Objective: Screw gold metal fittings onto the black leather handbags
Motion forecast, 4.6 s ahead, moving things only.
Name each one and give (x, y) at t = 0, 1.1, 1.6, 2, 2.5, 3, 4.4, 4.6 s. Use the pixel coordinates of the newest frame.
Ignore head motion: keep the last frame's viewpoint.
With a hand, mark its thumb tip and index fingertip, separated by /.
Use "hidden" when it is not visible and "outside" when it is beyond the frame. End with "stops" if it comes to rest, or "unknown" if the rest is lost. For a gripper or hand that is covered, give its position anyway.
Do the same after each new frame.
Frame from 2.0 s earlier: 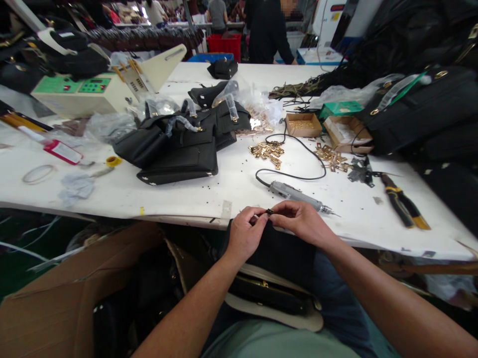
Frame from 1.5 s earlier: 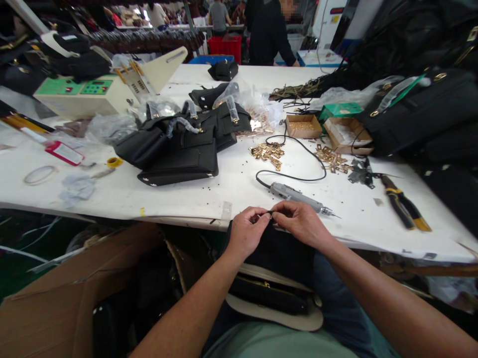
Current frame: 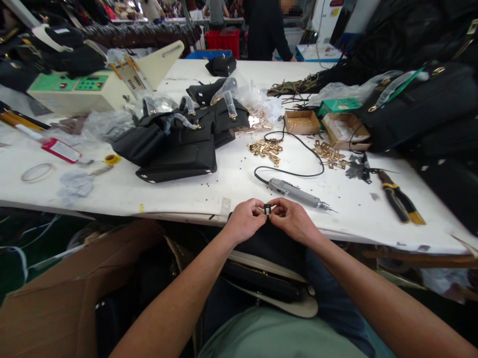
black leather handbag: (269, 261) (270, 260) (270, 261) (270, 261) (270, 259) (269, 256) (274, 238) (271, 243)
right hand: (271, 218)/(267, 209) (268, 218)/(267, 210) (272, 207)/(267, 211) (271, 210)/(268, 209) (272, 206)/(269, 207) (271, 205)/(268, 206) (338, 162)/(336, 164) unknown

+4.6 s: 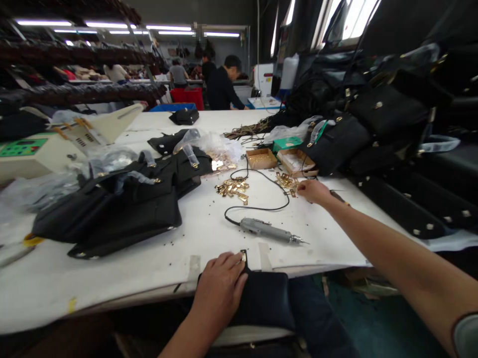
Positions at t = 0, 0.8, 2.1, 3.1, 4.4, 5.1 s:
black leather handbag: (254, 306) (254, 328) (256, 327) (253, 318) (258, 306) (258, 306)
gray electric screwdriver: (267, 231) (267, 231) (267, 231) (267, 231) (339, 177) (309, 182)
left hand: (241, 275)/(248, 265) (243, 274)/(241, 254) (244, 273)/(247, 267) (243, 274)/(250, 262) stops

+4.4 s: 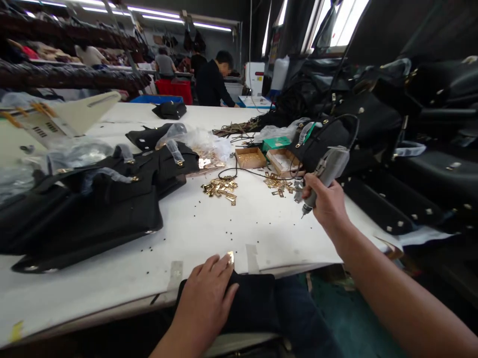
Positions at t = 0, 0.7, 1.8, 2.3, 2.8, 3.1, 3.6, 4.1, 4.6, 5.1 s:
black leather handbag: (243, 313) (243, 313) (237, 342) (238, 338) stops
gray electric screwdriver: (325, 179) (296, 184) (252, 222) (253, 222) (253, 222) (254, 222) (254, 212) (246, 213) (230, 219) (261, 201)
right hand: (306, 176)/(309, 180) (280, 182)/(284, 190) (232, 223)/(240, 233) (234, 222)/(241, 232) (235, 223)/(242, 234) (234, 223)/(241, 234) (231, 215)/(238, 221) (222, 223)/(228, 231) (210, 237)/(218, 245) (240, 207)/(245, 217)

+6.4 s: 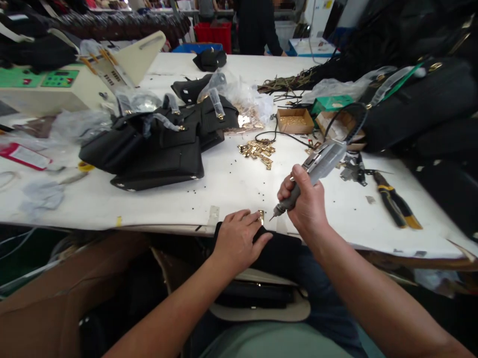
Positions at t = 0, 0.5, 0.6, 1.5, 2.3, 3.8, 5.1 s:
gray electric screwdriver: (311, 175) (296, 183) (296, 183) (297, 185) (301, 182) (275, 184) hidden
left hand: (269, 235)/(267, 221) (265, 230)/(266, 222) (265, 230)/(266, 222) (265, 230)/(266, 222) (265, 235)/(263, 215) (264, 235)/(255, 206) unknown
right hand: (298, 164)/(297, 179) (279, 176)/(280, 190) (278, 176)/(280, 190) (279, 179)/(281, 194) (281, 179)/(281, 193) (256, 188)/(260, 199) unknown

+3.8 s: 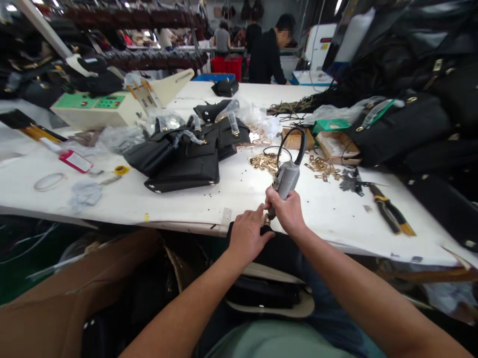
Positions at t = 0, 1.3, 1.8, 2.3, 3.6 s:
black leather handbag: (269, 271) hidden outside outside hidden
gray electric screwdriver: (283, 186) hidden (284, 198) stops

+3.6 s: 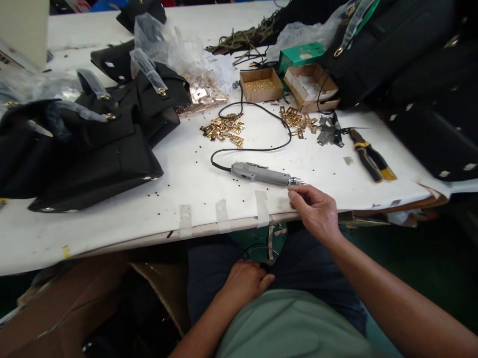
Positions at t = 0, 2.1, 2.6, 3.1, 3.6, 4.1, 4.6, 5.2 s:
black leather handbag: (34, 154) hidden outside (244, 296) (253, 267) (260, 250) (257, 275) (271, 265)

